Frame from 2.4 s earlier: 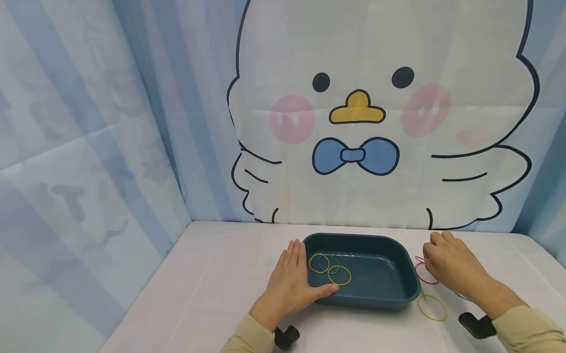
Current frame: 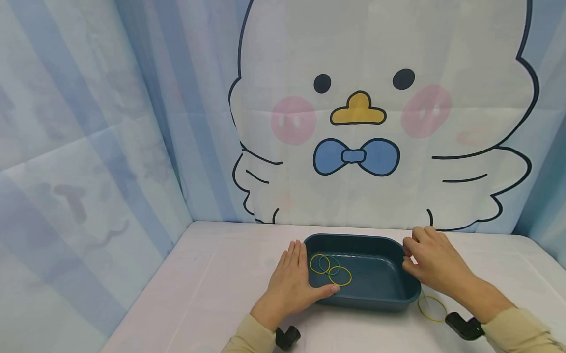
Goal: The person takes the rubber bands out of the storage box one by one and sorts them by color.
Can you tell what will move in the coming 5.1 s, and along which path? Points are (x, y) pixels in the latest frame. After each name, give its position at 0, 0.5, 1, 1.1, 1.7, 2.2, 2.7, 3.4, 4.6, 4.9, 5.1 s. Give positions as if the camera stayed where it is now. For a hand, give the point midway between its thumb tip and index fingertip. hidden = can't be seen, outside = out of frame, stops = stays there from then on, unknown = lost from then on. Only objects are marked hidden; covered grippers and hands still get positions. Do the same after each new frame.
yellow rubber band: (340, 276) (340, 276) (340, 276) (340, 276) (340, 276) (340, 276) (340, 276) (340, 276) (341, 272) (347, 269) (350, 269)
right hand: (409, 257) (394, 259) (380, 263) (378, 264) (364, 271) (357, 274) (354, 277) (351, 275) (354, 271) (357, 268) (359, 266)

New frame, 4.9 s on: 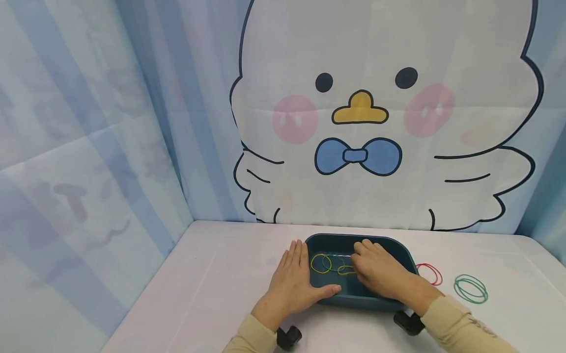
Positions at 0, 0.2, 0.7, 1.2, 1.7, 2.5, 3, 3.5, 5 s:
yellow rubber band: (348, 270) (351, 270) (362, 267) (371, 263) (380, 259) (401, 254) (419, 257) (433, 271) (433, 307)
right hand: (358, 268) (361, 267) (369, 265) (379, 262) (388, 258) (410, 254) (429, 258) (443, 270) (439, 309)

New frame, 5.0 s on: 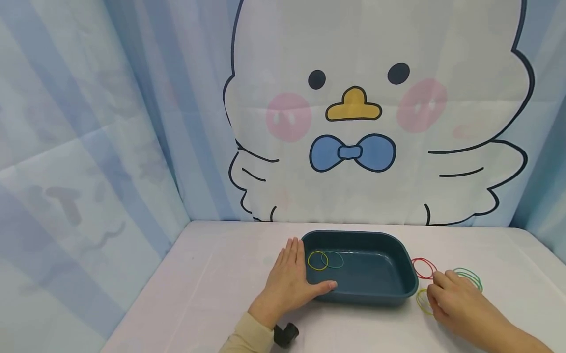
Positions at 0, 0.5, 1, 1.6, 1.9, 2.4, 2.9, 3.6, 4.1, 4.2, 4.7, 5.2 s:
right hand: (434, 303) (434, 302) (436, 282) (416, 270) (404, 267) (385, 264) (370, 262) (358, 263) (347, 264) (346, 265) (340, 265) (338, 264)

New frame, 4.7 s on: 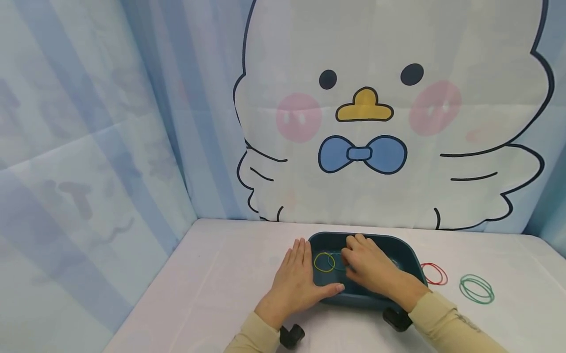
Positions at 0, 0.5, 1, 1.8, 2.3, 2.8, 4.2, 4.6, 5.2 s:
green rubber band: (337, 262) (337, 262) (335, 261) (336, 261) (339, 260) (347, 260) (375, 263) (384, 261) (401, 254)
right hand: (348, 267) (345, 267) (347, 268) (350, 268) (353, 264) (358, 263) (384, 263) (393, 260) (410, 252)

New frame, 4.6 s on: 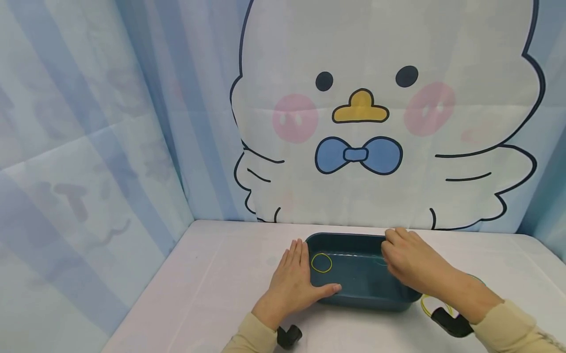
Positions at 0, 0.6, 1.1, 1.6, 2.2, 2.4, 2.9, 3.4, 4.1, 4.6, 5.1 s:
green rubber band: (380, 261) (397, 254) (415, 249) (438, 252) (456, 264) (460, 268) (472, 272) (481, 269) (476, 301) stops
right hand: (389, 260) (406, 252) (426, 248) (449, 250) (465, 263) (468, 267) (481, 274) (488, 273) (476, 278) (461, 272) (436, 261)

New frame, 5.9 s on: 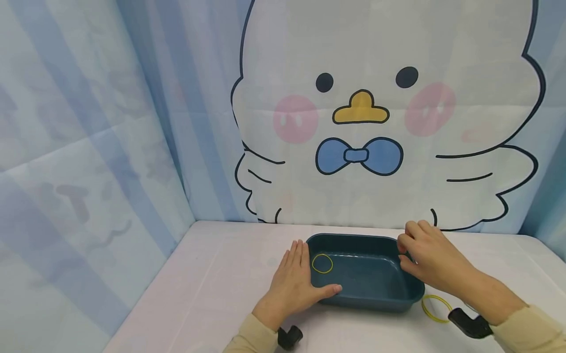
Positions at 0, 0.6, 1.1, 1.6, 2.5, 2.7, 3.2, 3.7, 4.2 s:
right hand: (401, 257) (385, 257) (373, 260) (361, 261) (341, 266) (339, 266) (334, 265) stops

